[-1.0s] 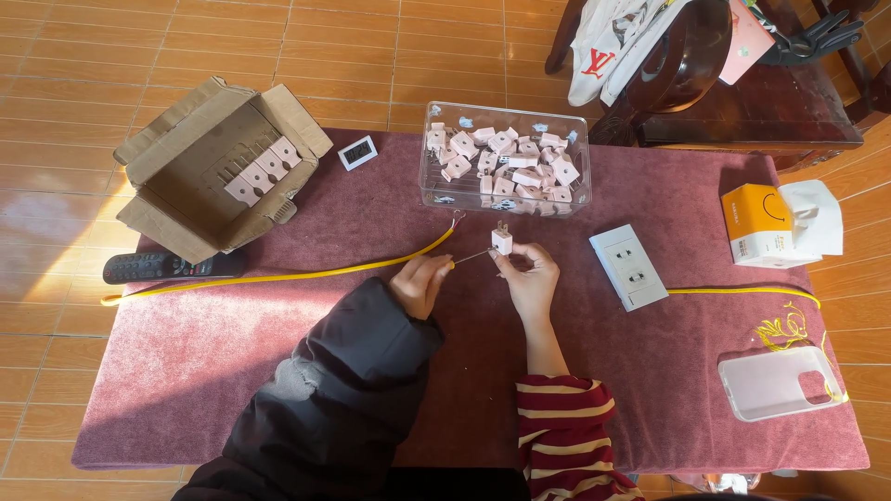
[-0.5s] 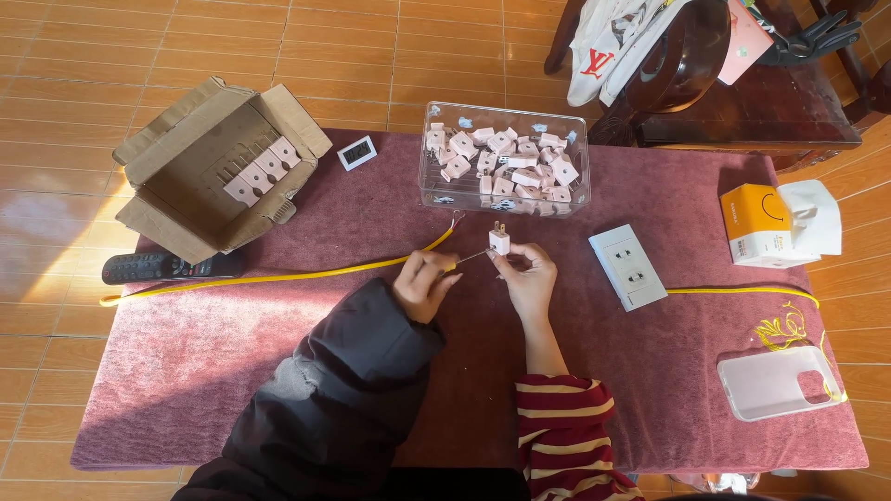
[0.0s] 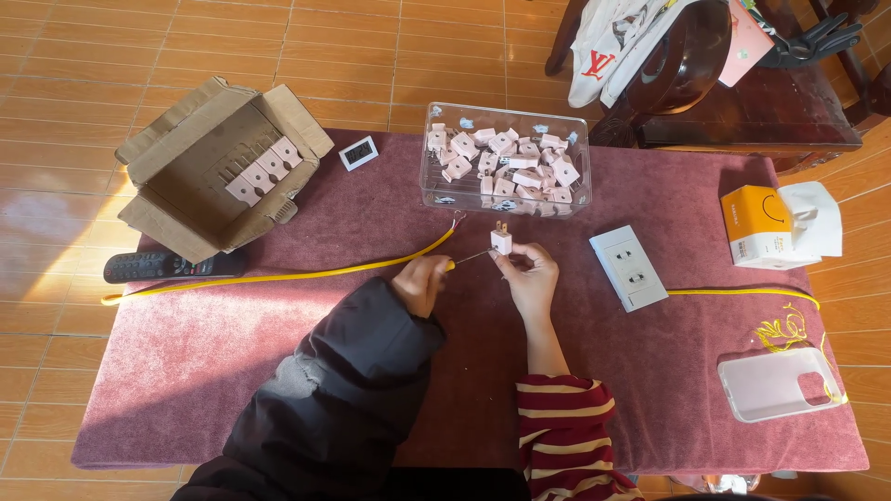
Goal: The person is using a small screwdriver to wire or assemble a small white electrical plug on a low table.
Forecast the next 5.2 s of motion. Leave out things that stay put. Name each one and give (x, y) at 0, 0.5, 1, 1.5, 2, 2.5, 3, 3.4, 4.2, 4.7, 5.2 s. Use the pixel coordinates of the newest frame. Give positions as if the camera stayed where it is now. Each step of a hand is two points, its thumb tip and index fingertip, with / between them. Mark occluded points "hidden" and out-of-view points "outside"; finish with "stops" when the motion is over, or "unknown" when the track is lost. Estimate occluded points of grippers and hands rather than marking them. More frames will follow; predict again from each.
small pale pink-white electrical plug: (501, 241) (498, 241) (499, 241) (498, 241) (498, 242) (500, 242) (518, 235) (516, 235) (513, 239) stops
small screwdriver with yellow and black handle: (454, 263) (455, 263) (453, 264) (454, 262) (455, 265) (456, 266) (460, 263) (465, 273) (467, 277) (459, 273) (460, 267)
left hand: (443, 261)/(448, 258) (453, 264)/(459, 261) (444, 266)/(445, 253) (452, 261)/(458, 257) (452, 263)/(458, 257) (458, 264)/(464, 268) (452, 267)/(454, 263) (463, 279)/(464, 280) (453, 278)/(466, 294) (454, 277)/(457, 275) (456, 268)/(460, 258)

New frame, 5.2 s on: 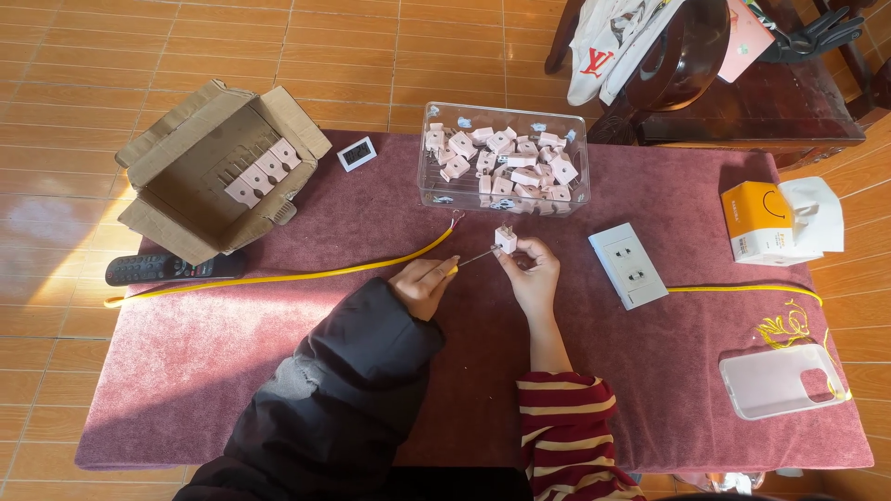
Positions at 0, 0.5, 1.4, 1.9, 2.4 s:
small pale pink-white electrical plug: (505, 239) (505, 238) (515, 235) (465, 273) (471, 272)
small screwdriver with yellow and black handle: (458, 266) (462, 270) (459, 279) (448, 282) (448, 282)
left hand: (454, 267)/(458, 257) (458, 282)/(455, 267) (453, 278)/(452, 274) (464, 278)/(458, 264) (468, 283)/(453, 271)
right hand: (496, 252)/(508, 244) (496, 249)/(508, 244) (504, 243)/(513, 241) (468, 284)/(470, 267) (486, 266)/(486, 253)

